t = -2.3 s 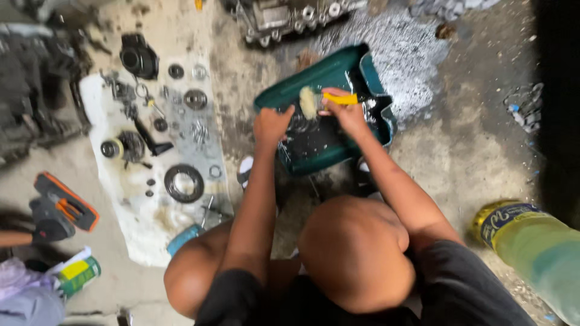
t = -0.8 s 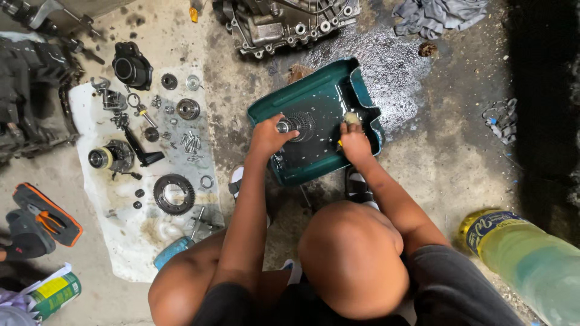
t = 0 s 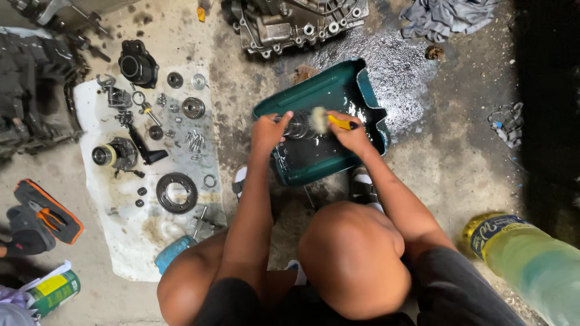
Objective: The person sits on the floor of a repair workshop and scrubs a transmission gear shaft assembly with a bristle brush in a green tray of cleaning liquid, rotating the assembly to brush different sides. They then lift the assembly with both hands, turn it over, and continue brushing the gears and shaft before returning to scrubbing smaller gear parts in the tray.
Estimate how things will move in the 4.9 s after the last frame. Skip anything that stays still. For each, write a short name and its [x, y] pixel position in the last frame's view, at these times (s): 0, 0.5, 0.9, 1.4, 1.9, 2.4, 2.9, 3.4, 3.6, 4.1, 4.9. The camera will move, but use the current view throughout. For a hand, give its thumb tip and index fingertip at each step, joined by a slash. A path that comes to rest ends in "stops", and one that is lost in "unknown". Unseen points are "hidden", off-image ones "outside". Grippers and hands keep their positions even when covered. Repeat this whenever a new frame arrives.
yellow-handled bristle brush: [333, 120] [324, 113] [324, 114] [330, 109] [336, 116] [354, 128] [360, 119] [338, 104] [330, 116] [327, 110] [331, 109]
left hand: [292, 114]/[282, 123] [282, 116]/[275, 121] [293, 125]/[274, 122] [295, 129]/[274, 116] [294, 125]/[272, 113] [302, 125]/[283, 111] [305, 127]/[283, 110] [301, 121]/[278, 115] [296, 120]/[278, 122] [284, 119]/[275, 127] [289, 120]/[271, 118]
right hand: [329, 122]/[327, 110] [319, 117]/[316, 108] [320, 111]/[318, 104] [324, 113]/[321, 103] [331, 118]/[331, 106] [352, 131]/[353, 111] [350, 127]/[352, 114] [329, 107]/[330, 99] [323, 116]/[322, 106] [319, 112]/[319, 102] [320, 106]/[322, 96]

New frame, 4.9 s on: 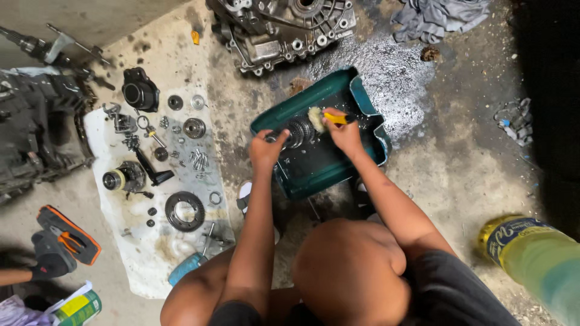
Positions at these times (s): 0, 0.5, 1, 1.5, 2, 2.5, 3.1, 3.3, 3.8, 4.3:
yellow-handled bristle brush: [330, 118] [331, 123] [357, 140] [334, 127] [319, 122] [326, 116] [337, 135] [357, 129] [351, 126] [334, 118]
left hand: [289, 132]/[271, 131] [295, 135]/[273, 125] [293, 129]/[276, 132] [294, 126]/[281, 135] [273, 122]/[273, 137] [294, 130]/[287, 143] [296, 147]/[283, 148] [291, 141]/[280, 152] [290, 135]/[274, 134] [285, 132]/[274, 138]
right hand: [318, 116]/[320, 106] [324, 122]/[327, 113] [355, 148]/[356, 128] [325, 133]/[322, 124] [313, 121]/[309, 114] [317, 117]/[318, 110] [338, 137]/[336, 128] [353, 147]/[351, 126] [340, 123]/[342, 117] [322, 120]/[319, 114]

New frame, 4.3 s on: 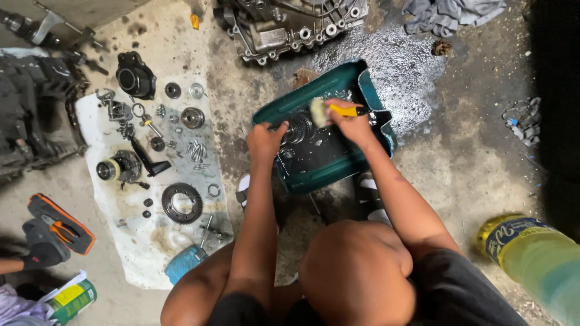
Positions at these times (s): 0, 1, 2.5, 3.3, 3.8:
yellow-handled bristle brush: [337, 110] [325, 126] [328, 119] [353, 127] [363, 132]
metal gear shaft assembly: [294, 128] [293, 130] [293, 129] [301, 123] [305, 122]
left hand: [287, 124]/[275, 130] [292, 120]/[272, 126] [296, 124]/[282, 126] [304, 130]/[285, 114] [312, 129]/[292, 113]
right hand: [325, 113]/[323, 106] [323, 122]/[320, 116] [320, 120]/[318, 114] [348, 147]/[353, 117] [363, 138]/[364, 119]

